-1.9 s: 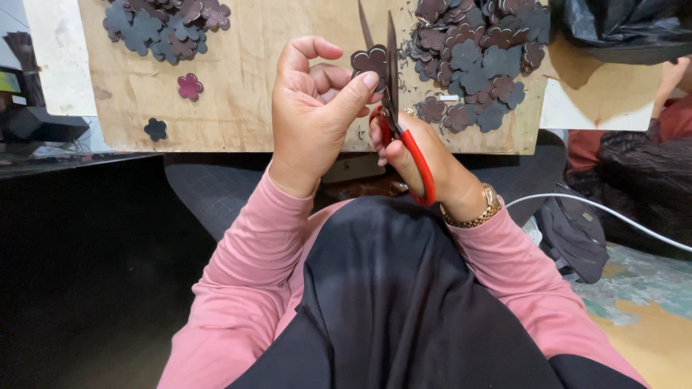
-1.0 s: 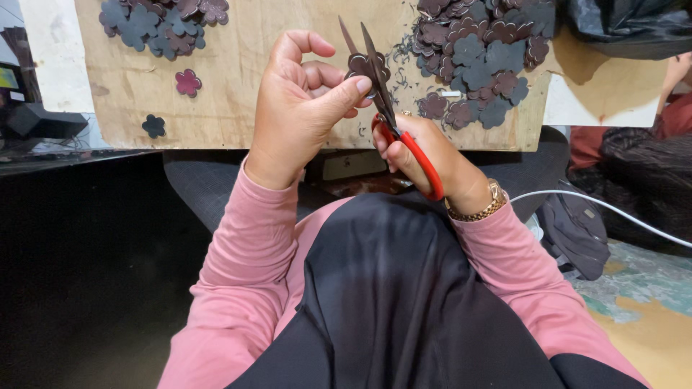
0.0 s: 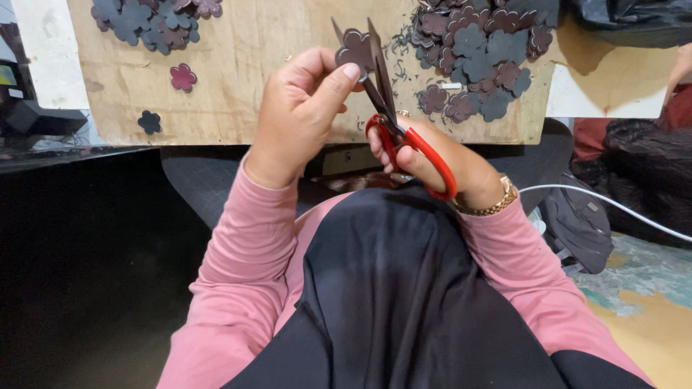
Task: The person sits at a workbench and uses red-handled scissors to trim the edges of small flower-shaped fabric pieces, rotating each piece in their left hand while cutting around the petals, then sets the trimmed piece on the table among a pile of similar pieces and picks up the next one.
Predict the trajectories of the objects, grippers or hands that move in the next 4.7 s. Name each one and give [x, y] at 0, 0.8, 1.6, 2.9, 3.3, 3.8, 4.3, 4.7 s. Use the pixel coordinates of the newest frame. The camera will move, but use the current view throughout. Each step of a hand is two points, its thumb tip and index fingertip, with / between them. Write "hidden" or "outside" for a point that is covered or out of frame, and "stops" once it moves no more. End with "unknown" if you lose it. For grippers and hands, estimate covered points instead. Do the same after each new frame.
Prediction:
red-handled scissors: [390, 119] [391, 122] [393, 119] [466, 68] [479, 71] [409, 96] [393, 104] [396, 103]
dark brown flower-shaped fabric piece: [357, 52] [366, 74] [367, 69] [396, 75] [379, 69] [367, 62] [378, 57] [382, 58]
left hand: [351, 69]/[354, 81] [357, 90]/[347, 105] [358, 87]/[344, 101] [387, 94]/[388, 98] [370, 76]/[374, 76] [357, 66]/[358, 54] [368, 67]/[356, 61] [373, 70]/[358, 67]
right hand: [407, 155]/[375, 150] [401, 160]/[381, 147] [401, 150]/[397, 157] [403, 95]/[421, 81] [412, 97]/[432, 87] [383, 137]/[383, 112] [376, 150]/[369, 116] [377, 149]/[374, 120]

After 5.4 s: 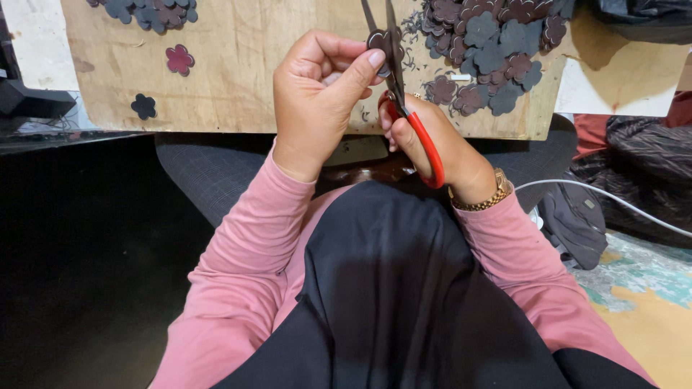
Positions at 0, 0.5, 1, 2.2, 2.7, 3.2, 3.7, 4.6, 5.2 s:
red-handled scissors: [397, 96] [399, 96] [392, 107] [391, 101] [401, 87] [464, 71] [492, 65] [470, 64] [398, 95]
dark brown flower-shaped fabric piece: [385, 49] [384, 40] [371, 51] [376, 51] [366, 38] [399, 76] [401, 74] [381, 61] [379, 45]
left hand: [374, 58]/[361, 54] [376, 60]/[379, 62] [361, 65]/[357, 73] [365, 68]/[365, 71] [355, 56]/[346, 39] [391, 86]/[385, 84] [394, 78]/[391, 77] [377, 68]/[375, 55] [370, 60]/[357, 32]
right hand: [397, 124]/[386, 126] [402, 128]/[380, 130] [401, 143]/[382, 142] [396, 130]/[381, 138] [390, 127]/[383, 124] [406, 92]/[423, 72] [418, 91]/[438, 77] [416, 95]/[427, 81] [378, 140]/[370, 103]

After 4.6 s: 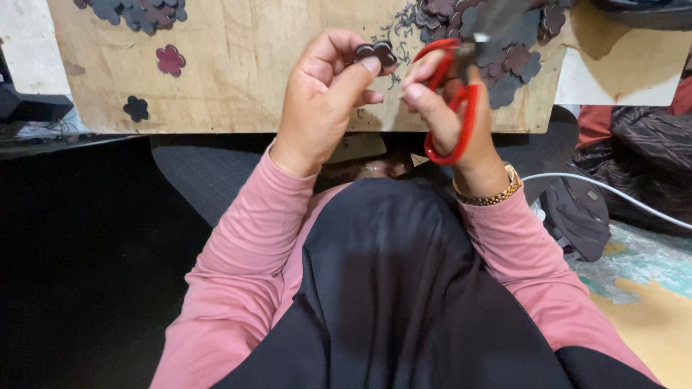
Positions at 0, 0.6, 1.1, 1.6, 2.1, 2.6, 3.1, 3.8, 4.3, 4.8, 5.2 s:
red-handled scissors: [466, 57] [393, 91] [396, 92] [393, 93] [394, 90] [387, 97] [385, 101] [388, 96] [410, 76] [469, 59] [510, 47]
dark brown flower-shaped fabric piece: [375, 56] [373, 40] [378, 40] [374, 42] [379, 35] [362, 36] [366, 50] [372, 50] [366, 38] [389, 67] [383, 62]
left hand: [371, 64]/[368, 50] [363, 55]/[349, 28] [371, 58]/[352, 34] [366, 60]/[346, 33] [371, 60]/[355, 36] [355, 56]/[358, 61] [356, 68]/[356, 71] [363, 67]/[362, 73] [350, 58]/[342, 47] [386, 74]/[387, 68] [378, 66]/[382, 62]
right hand: [412, 91]/[423, 76] [373, 137]/[365, 100] [378, 130]/[372, 104] [388, 123]/[376, 118] [393, 116]/[378, 122] [392, 126]/[370, 129] [391, 128]/[379, 134] [392, 123]/[379, 132] [385, 100]/[392, 104] [406, 83]/[428, 68] [434, 75]/[454, 61]

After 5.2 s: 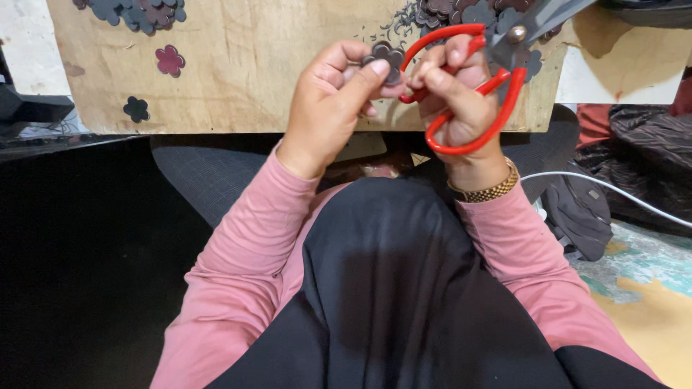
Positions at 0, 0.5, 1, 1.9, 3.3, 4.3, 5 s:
red-handled scissors: [510, 45] [406, 82] [398, 89] [392, 95] [389, 94] [493, 54] [397, 89]
dark brown flower-shaped fabric piece: [383, 62] [365, 40] [385, 54] [368, 37] [381, 52] [388, 58] [357, 40]
left hand: [378, 65]/[381, 61] [356, 53]/[356, 37] [375, 65]/[363, 58] [352, 55]/[349, 27] [367, 67]/[349, 34] [386, 64]/[390, 59] [351, 52]/[351, 30]
right hand: [434, 74]/[454, 60] [377, 125]/[381, 103] [372, 131]/[374, 105] [391, 132]/[373, 124] [382, 132]/[374, 121] [418, 78]/[439, 68] [374, 131]/[372, 113]

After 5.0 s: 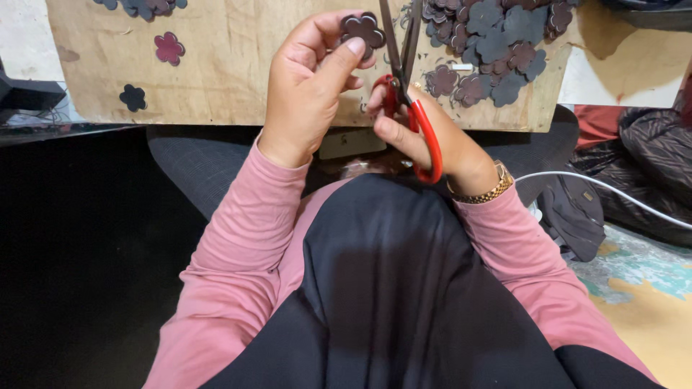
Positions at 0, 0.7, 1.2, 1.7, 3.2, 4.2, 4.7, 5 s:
red-handled scissors: [401, 84] [398, 87] [396, 87] [393, 86] [387, 97] [388, 95] [432, 66] [490, 42]
dark brown flower-shaped fabric piece: [362, 33] [384, 38] [381, 37] [380, 36] [369, 45] [371, 46] [371, 25] [411, 51]
left hand: [355, 45]/[357, 22] [377, 53]/[365, 33] [374, 52]/[361, 38] [370, 49]/[358, 40] [356, 62]/[357, 69] [362, 63]/[361, 68] [362, 48]/[366, 36] [398, 73]/[397, 69]
right hand: [377, 127]/[374, 109] [373, 132]/[373, 104] [389, 113]/[379, 114] [392, 109]/[382, 122] [392, 126]/[380, 133] [389, 122]/[380, 130] [406, 94]/[405, 102] [416, 63]/[433, 52]

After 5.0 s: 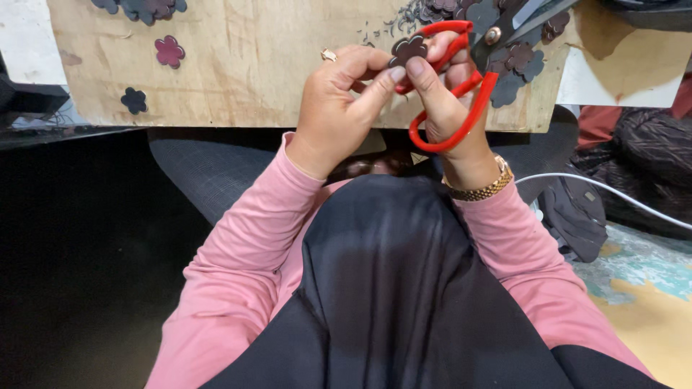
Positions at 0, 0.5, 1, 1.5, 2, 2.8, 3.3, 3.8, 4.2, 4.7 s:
red-handled scissors: [488, 43] [480, 50] [513, 39] [462, 52] [481, 53] [421, 70] [405, 87] [391, 95] stops
dark brown flower-shaped fabric piece: [409, 53] [402, 61] [394, 53] [388, 52] [409, 68] [386, 46] [377, 45] stops
left hand: [396, 75]/[395, 71] [395, 68]/[397, 65] [383, 58]/[388, 59] [379, 62]/[381, 50] [399, 78]/[402, 64] [371, 54]/[378, 42] [358, 57]/[356, 44] [365, 67]/[353, 31] [366, 66]/[344, 22] [368, 66]/[342, 21]
right hand: [414, 65]/[431, 54] [414, 72]/[433, 61] [437, 62]/[456, 52] [411, 73]/[425, 64] [416, 77]/[433, 62] [401, 99]/[396, 84] [385, 131]/[376, 99] [375, 140]/[364, 98] [372, 140]/[372, 111] [390, 132]/[382, 126]

